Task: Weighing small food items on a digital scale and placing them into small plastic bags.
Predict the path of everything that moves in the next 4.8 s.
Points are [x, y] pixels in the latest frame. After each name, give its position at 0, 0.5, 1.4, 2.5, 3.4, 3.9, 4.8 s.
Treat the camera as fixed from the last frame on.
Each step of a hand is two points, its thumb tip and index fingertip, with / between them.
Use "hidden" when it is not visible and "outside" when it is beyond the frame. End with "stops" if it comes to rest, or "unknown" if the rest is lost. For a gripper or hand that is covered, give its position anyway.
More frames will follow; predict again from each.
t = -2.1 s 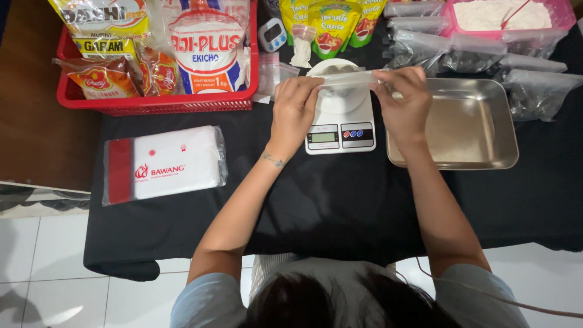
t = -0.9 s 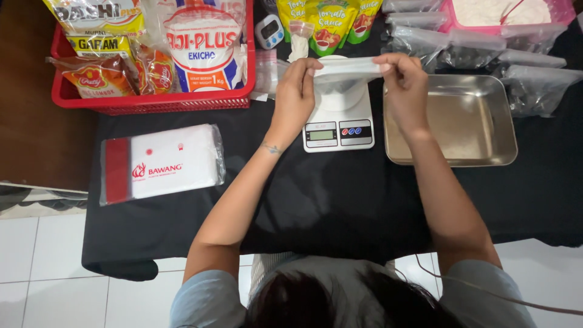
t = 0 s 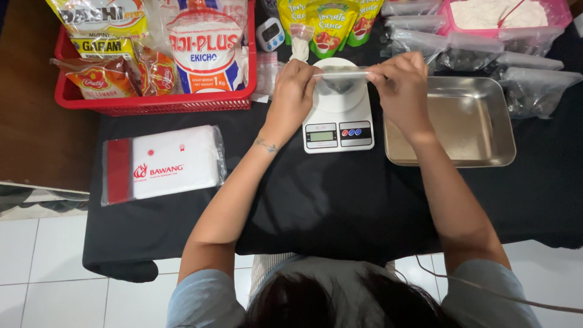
left hand: [317, 76]/[321, 71] [314, 49]/[311, 50] [317, 72]/[321, 69] [317, 86]/[318, 88] [317, 79]/[317, 82] [315, 58]/[314, 54] [325, 78]/[326, 76]
right hand: [367, 74]/[366, 71] [374, 44]/[371, 45] [366, 72]/[365, 66] [362, 86]/[360, 88] [365, 79]/[363, 81] [378, 57]/[375, 54] [360, 78]/[362, 72]

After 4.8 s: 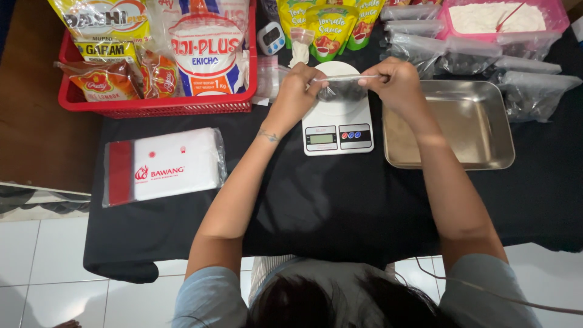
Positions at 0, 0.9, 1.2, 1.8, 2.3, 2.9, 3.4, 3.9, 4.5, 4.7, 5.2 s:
clear plastic bag of dark round pieces: [343, 87] [379, 74] [414, 88] [416, 99] [416, 99] [410, 104] stops
clear plastic bag of dark round pieces: [417, 53] [417, 53] [417, 53] [417, 53] [417, 53] [417, 53] [417, 53] [410, 55] [417, 36] [405, 33] [336, 74]
left hand: [325, 81]/[326, 80] [357, 57]/[345, 69] [390, 67]/[382, 78] [394, 79]/[384, 87] [394, 79]/[379, 83] [357, 41]/[353, 41] [291, 41]/[287, 38] [277, 67]/[276, 66] [277, 71]/[277, 69] [304, 70]/[290, 47] [342, 85]/[330, 65]
right hand: [359, 82]/[361, 75] [405, 53]/[400, 62] [439, 65]/[433, 80] [436, 76]/[439, 93] [437, 75]/[443, 91] [517, 46]/[520, 43] [490, 53]/[491, 49] [427, 53]/[423, 40] [452, 15]/[455, 18] [428, 12]/[441, 21] [357, 67]/[356, 63]

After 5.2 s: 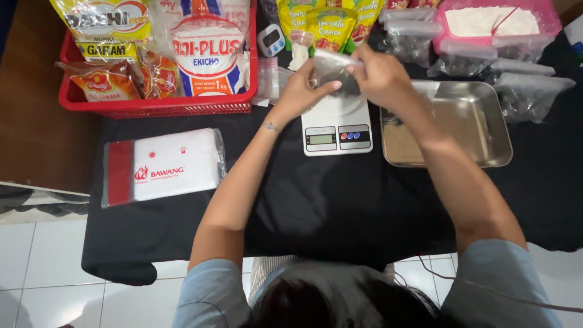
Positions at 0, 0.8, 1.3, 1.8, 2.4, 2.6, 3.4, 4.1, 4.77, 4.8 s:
left hand: [341, 85]/[329, 66] [336, 28]/[317, 6] [339, 4]/outside [337, 81]/[324, 57] [325, 44]/[322, 51] [326, 43]/[320, 47] [322, 41]/[313, 33] [318, 41]/[320, 43] [334, 40]/[336, 46] [333, 40]/[336, 47]
right hand: [356, 67]/[355, 63] [378, 38]/[385, 32] [359, 95]/[351, 88] [351, 80]/[344, 72] [380, 47]/[381, 38] [380, 46]/[388, 34] [376, 34]/[379, 40] [362, 37]/[356, 46] [344, 37]/[346, 46] [343, 37]/[346, 47]

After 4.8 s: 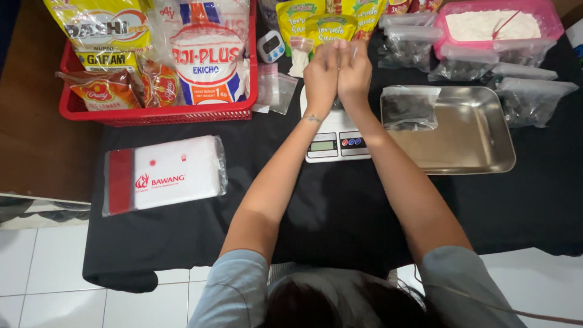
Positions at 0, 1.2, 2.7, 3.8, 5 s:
clear plastic bag of dark round pieces: [337, 77] [345, 64] [343, 80] [340, 82] [343, 87]
left hand: [334, 45]/[337, 51] [320, 27]/[321, 26] [324, 90]/[322, 85] [316, 86]/[318, 83] [316, 91]/[325, 78]
right hand: [344, 42]/[347, 51] [382, 18]/[373, 35] [368, 80]/[370, 74] [372, 84]/[374, 83] [364, 90]/[369, 76]

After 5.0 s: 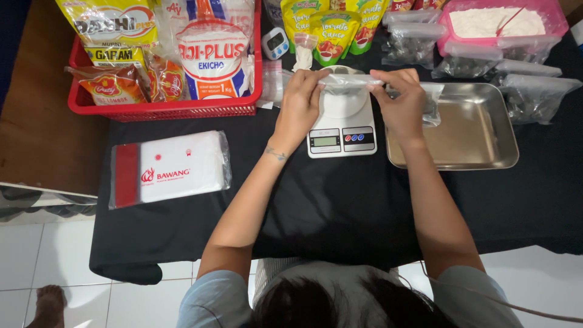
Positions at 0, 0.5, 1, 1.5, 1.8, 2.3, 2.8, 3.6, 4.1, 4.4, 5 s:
clear plastic bag of dark round pieces: [346, 82] [345, 82] [347, 88] [347, 89] [346, 90] [345, 94] stops
left hand: [320, 85]/[329, 73] [321, 84]/[325, 80] [319, 80]/[320, 73] [323, 89]/[330, 74] [321, 86]/[329, 76] [323, 82]/[324, 81] [322, 92]/[326, 80] [323, 87]/[327, 84] stops
right hand: [367, 85]/[372, 70] [371, 81]/[372, 79] [379, 78]/[380, 75] [369, 88]/[376, 70] [370, 85]/[374, 74] [374, 80]/[375, 82] [376, 80]/[374, 75] [370, 84]/[371, 82] [376, 82]/[371, 79] [362, 94]/[366, 82] [365, 88]/[368, 90]

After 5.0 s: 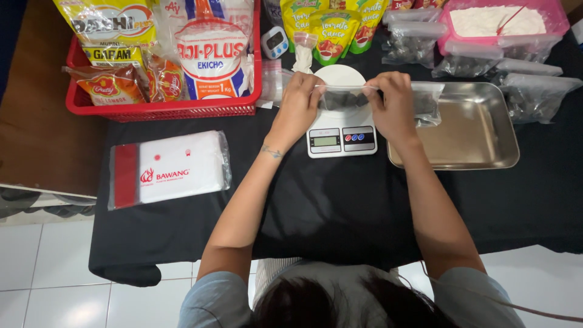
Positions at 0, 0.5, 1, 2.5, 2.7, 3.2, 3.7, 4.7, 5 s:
clear plastic bag of dark round pieces: [344, 97] [344, 97] [344, 90] [412, 120] stops
left hand: [323, 88]/[324, 86] [319, 85]/[324, 78] [324, 84]/[327, 76] [400, 110]/[390, 110] [399, 109]/[389, 109] [396, 113]/[388, 107] [378, 88]/[373, 77] [276, 120]/[276, 116] [284, 120]/[284, 116]
right hand: [365, 88]/[367, 89] [373, 80]/[371, 78] [361, 87]/[368, 76] [436, 106]/[440, 103] [437, 105]/[443, 104] [437, 106]/[439, 102] [483, 81]/[481, 78] [427, 40]/[426, 19] [435, 33]/[434, 30]

